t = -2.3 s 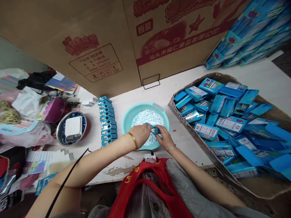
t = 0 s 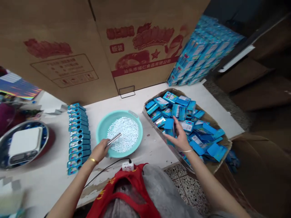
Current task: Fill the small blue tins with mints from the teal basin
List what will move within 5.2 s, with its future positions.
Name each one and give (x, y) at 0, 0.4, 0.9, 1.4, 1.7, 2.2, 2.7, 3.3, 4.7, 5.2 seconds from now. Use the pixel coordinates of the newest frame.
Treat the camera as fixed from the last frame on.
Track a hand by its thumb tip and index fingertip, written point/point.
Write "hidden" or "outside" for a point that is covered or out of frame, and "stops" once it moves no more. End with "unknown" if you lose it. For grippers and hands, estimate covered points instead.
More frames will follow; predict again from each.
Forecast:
metal scoop: (114, 139) (100, 144) (109, 138) (104, 142) (115, 132) (126, 136) (125, 132) (126, 130) hidden (120, 134)
small blue candy box: (169, 127) (149, 140) (149, 136) (146, 137) (142, 138) (144, 134) (143, 129) (135, 134) hidden (131, 133)
left hand: (111, 144)/(112, 141) (106, 148)/(100, 152) (111, 144)/(105, 145) (106, 147)/(99, 145) (109, 138)/(112, 134) (124, 144)/(128, 136) (119, 138)/(122, 132) (117, 135)/(122, 132) (119, 125)/(123, 120) (114, 139)/(119, 135)
right hand: (166, 134)/(173, 117) (153, 133)/(147, 132) (155, 130)/(150, 129) (155, 130)/(146, 130) (151, 138)/(146, 133) (147, 135)/(146, 133) (144, 136)/(148, 129) (136, 138)/(135, 131) unknown

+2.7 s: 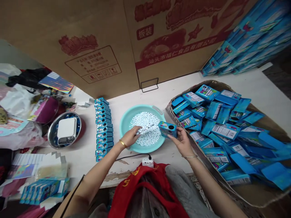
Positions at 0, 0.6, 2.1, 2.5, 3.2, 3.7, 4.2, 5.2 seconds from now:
metal scoop: (146, 130) (149, 129) hidden (143, 133) (144, 126) (147, 137) (149, 130) (145, 137)
small blue candy box: (168, 129) (158, 133) hidden (154, 131) (160, 124) (162, 124) (154, 131) (160, 123)
left hand: (140, 135)/(143, 129) (140, 134)/(146, 130) (142, 123)/(146, 117) (137, 138)/(141, 134) (138, 130)/(142, 129) (141, 141)/(143, 137) (139, 134)/(144, 131) (141, 142)/(145, 139)
right hand: (169, 137)/(173, 129) (159, 137)/(158, 129) unknown

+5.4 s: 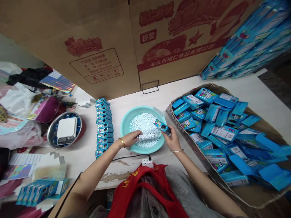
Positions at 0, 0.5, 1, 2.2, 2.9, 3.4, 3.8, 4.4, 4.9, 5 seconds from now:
metal scoop: (146, 136) (149, 132) (142, 132) (96, 158) (143, 123) (147, 124) (149, 136) (148, 133) (150, 135) (151, 136)
small blue candy box: (162, 127) (154, 134) (147, 139) (105, 163) stops
small blue candy box: (241, 163) (241, 163) (241, 163) (244, 158) (202, 137) (177, 147) (177, 151) (165, 136) (156, 136) (155, 136)
left hand: (139, 140)/(142, 136) (140, 136)/(143, 134) (141, 145)/(138, 127) (102, 161)/(97, 155) (137, 128)/(140, 124) (141, 129)/(145, 127) (145, 143)/(149, 139) (142, 137)/(144, 133) (142, 138)/(145, 136) (145, 138)/(146, 138)
right hand: (163, 132)/(166, 126) (157, 138)/(154, 132) (150, 144)/(151, 136) (223, 144)/(228, 139) (212, 146)/(212, 136) (181, 141)/(169, 144) (189, 142)/(165, 136) (162, 144)/(168, 128) (154, 143)/(156, 128) (154, 143)/(156, 128)

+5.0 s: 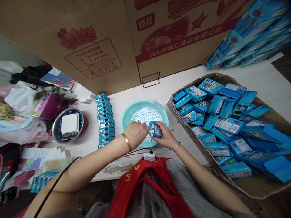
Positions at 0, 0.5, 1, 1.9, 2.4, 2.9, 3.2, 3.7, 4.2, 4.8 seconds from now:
metal scoop: (149, 130) (137, 112) (150, 130) (149, 125) (146, 124) (148, 130) (148, 126) (142, 116) (148, 131) (146, 125)
small blue candy box: (155, 130) (161, 127) (169, 125) (152, 126) (162, 121) (164, 120) (154, 124) (155, 122) (160, 120) (154, 123)
left hand: (144, 132)/(144, 132) (135, 118)/(136, 116) (146, 136)/(151, 132) (141, 128)/(145, 126) (142, 128)/(146, 127) (141, 136)/(145, 131) (137, 130)/(143, 127) (134, 121)/(139, 119) (143, 136)/(148, 134) (135, 131)/(141, 128)
right hand: (153, 136)/(155, 122) (161, 134)/(162, 121) (168, 130)/(172, 122) (157, 132)/(152, 122) (163, 126)/(165, 118) (164, 126)/(165, 118) (159, 129)/(155, 121) (159, 128)/(156, 120) (161, 125)/(163, 118) (158, 128)/(154, 120)

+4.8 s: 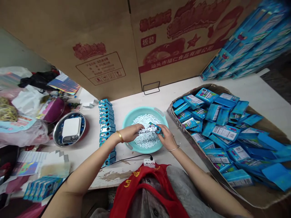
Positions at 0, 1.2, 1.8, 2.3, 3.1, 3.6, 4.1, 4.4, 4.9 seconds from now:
metal scoop: (147, 130) (137, 157) (106, 171) (109, 155) (121, 126) (127, 121) (126, 127) (135, 122) (148, 129)
teal basin of mints: (145, 130) (145, 130) (145, 130) (145, 130) (144, 129) (151, 126) (147, 129) stops
small blue candy box: (156, 128) (137, 164) (107, 176) (104, 169) stops
small blue candy box: hidden hidden hidden (266, 137) (191, 142) (180, 142) (175, 148) (172, 137) (170, 130)
left hand: (137, 135)/(143, 132) (138, 172)/(134, 161) (101, 184)/(101, 174) (113, 163)/(109, 155) (128, 131)/(122, 129) (135, 130)/(130, 125) (129, 133)/(125, 129) (132, 128)/(131, 123) (145, 136)/(150, 131)
right hand: (159, 133)/(156, 125) (139, 167)/(136, 160) (139, 185)/(137, 175) (252, 134)/(264, 129) (200, 137)/(192, 135) (184, 141)/(179, 138) (178, 143)/(169, 141) (175, 135)/(172, 130) (173, 130)/(172, 126)

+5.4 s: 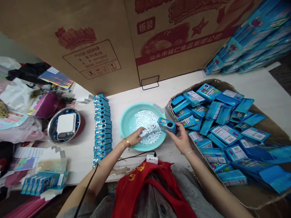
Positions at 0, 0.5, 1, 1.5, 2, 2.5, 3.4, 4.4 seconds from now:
metal scoop: (148, 130) (146, 128) (141, 116) (150, 132) (145, 130) (151, 128) (151, 137) (142, 117)
small blue candy box: (167, 125) (154, 126) (157, 125) (163, 120) (161, 123) (154, 127) (162, 122) (157, 125)
left hand: (143, 138)/(147, 131) (137, 132)/(145, 126) (135, 123)/(139, 121) (145, 137)/(150, 135) (141, 135)/(142, 131) (144, 131)/(145, 132) (146, 141)/(148, 137) (136, 123)/(139, 121)
right hand: (167, 132)/(172, 124) (158, 132)/(156, 125) (160, 130)/(159, 123) (162, 126)/(167, 120) (163, 128)/(165, 121) (157, 131)/(156, 125) (162, 128)/(166, 122) (160, 130)/(160, 123)

